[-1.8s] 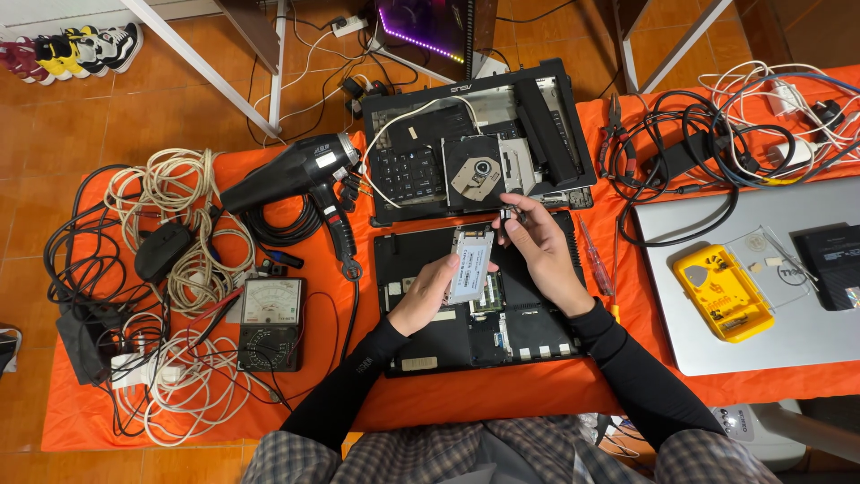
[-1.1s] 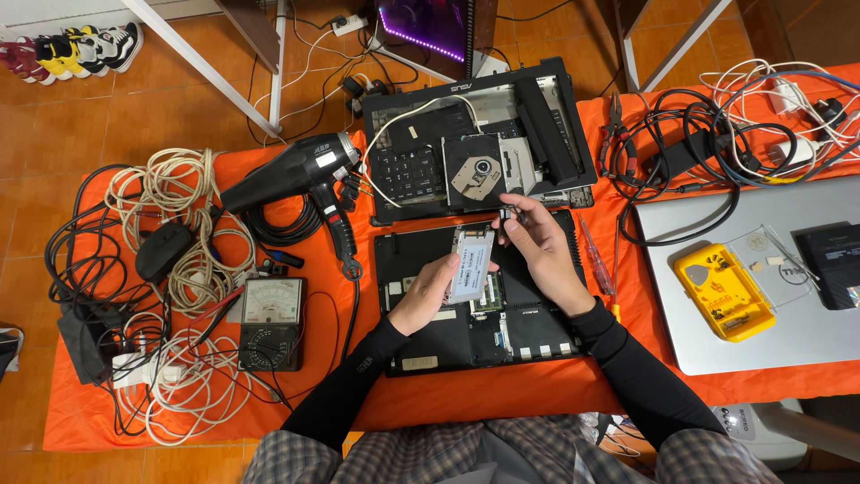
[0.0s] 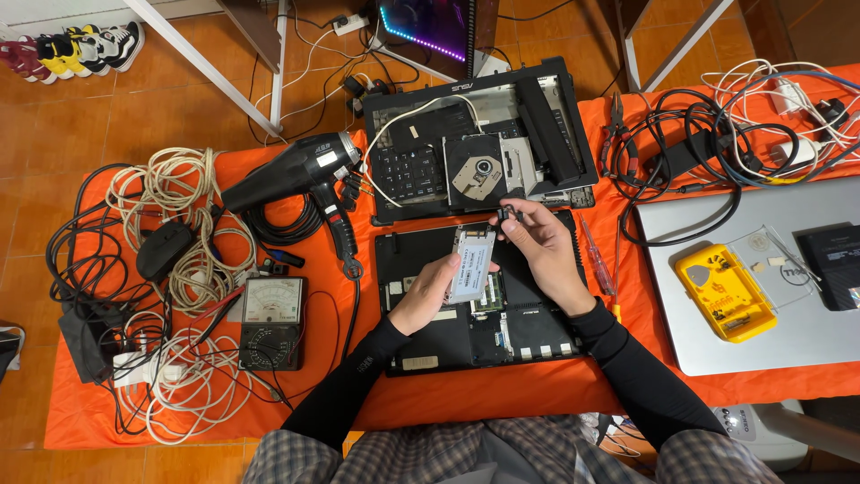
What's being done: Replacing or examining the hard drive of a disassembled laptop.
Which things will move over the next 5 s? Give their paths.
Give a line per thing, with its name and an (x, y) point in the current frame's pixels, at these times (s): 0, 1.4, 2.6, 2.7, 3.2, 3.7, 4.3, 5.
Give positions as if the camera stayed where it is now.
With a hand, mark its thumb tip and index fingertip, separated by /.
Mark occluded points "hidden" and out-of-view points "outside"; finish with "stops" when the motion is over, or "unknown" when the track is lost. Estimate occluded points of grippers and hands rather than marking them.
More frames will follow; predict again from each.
2.5-inch laptop drive with white label: (470, 263) (481, 261) (491, 264) (491, 265) (487, 264) (483, 263) stops
left hand: (453, 254)/(486, 253) (458, 248)/(475, 241) (468, 250)/(484, 241) (468, 249)/(484, 242) (463, 247)/(482, 244) (459, 246)/(479, 247) (457, 245)/(478, 247) (460, 250)/(474, 240)
right hand: (508, 225)/(501, 201) (513, 221)/(507, 199) (518, 224)/(509, 206) (517, 225)/(508, 206) (524, 218)/(516, 190) (529, 212)/(521, 197) (531, 213)/(524, 205) (513, 233)/(508, 211)

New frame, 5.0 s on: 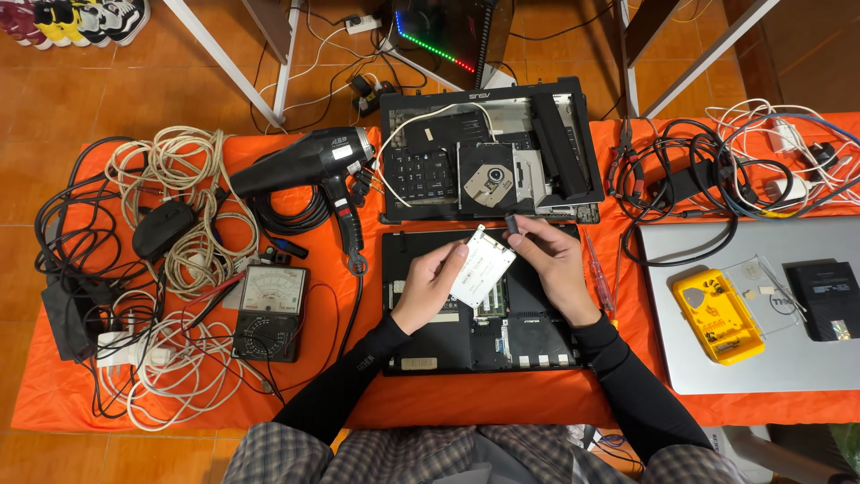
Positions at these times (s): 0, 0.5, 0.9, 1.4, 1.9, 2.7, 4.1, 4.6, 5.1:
small black drive connector adapter: (513, 225) (496, 236) (495, 238) (493, 240) (492, 241) (491, 240) (488, 226) stops
right hand: (515, 240)/(512, 218) (504, 247)/(498, 230) (504, 247)/(496, 230) (502, 249)/(494, 233) (498, 251)/(492, 236) (497, 252)/(492, 235) (476, 287)/(500, 215) stops

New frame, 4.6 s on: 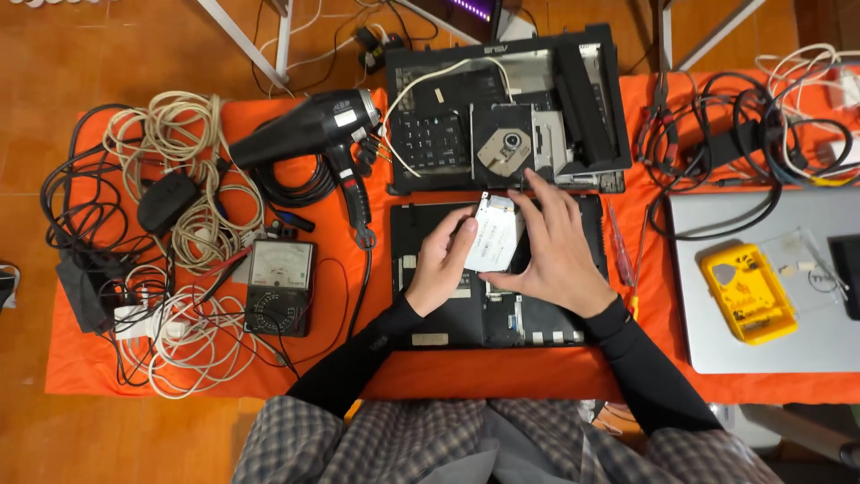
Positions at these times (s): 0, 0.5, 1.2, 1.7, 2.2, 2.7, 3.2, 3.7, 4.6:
2.5-inch laptop drive with white label: (493, 235) (493, 238) (490, 262) stops
small black drive connector adapter: (500, 202) (497, 205) (494, 224) (491, 219) hidden hidden hidden hidden hidden
left hand: (472, 225)/(483, 210) (473, 228)/(481, 215) (472, 256)/(492, 229) (486, 260)/(478, 198) (491, 261)/(489, 211) (492, 260)/(492, 210) stops
right hand: (486, 276)/(514, 190) (486, 276)/(509, 196) (484, 307)/(501, 212) stops

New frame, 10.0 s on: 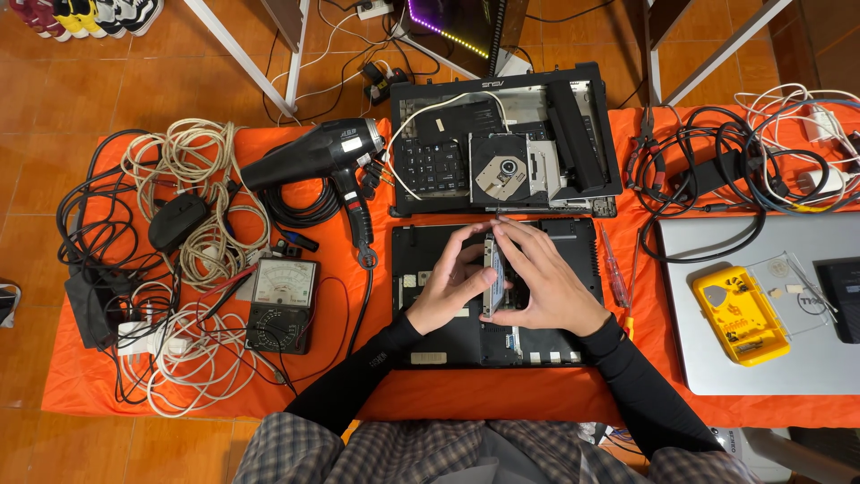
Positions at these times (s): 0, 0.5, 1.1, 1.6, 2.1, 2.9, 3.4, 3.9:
2.5-inch laptop drive with white label: (492, 277) (492, 277) (483, 259) (476, 240) (485, 237) (505, 257) (528, 245) (536, 241)
small black drive connector adapter: hidden hidden (468, 224) (445, 225) (459, 224) (466, 248) (491, 245) (501, 241)
left hand: (490, 275)/(487, 226) (491, 275)/(488, 226) (473, 264)/(465, 220) (464, 263)/(443, 211) (472, 260)/(452, 213) (444, 233)/(455, 230) (465, 245)/(468, 250) (477, 250)/(474, 261)
right hand: (488, 318)/(496, 228) (487, 318)/(495, 226) (493, 305)/(503, 222) (502, 274)/(502, 235) (487, 292)/(511, 210) (513, 288)/(505, 237) (564, 242)/(533, 250) (575, 228)/(549, 251)

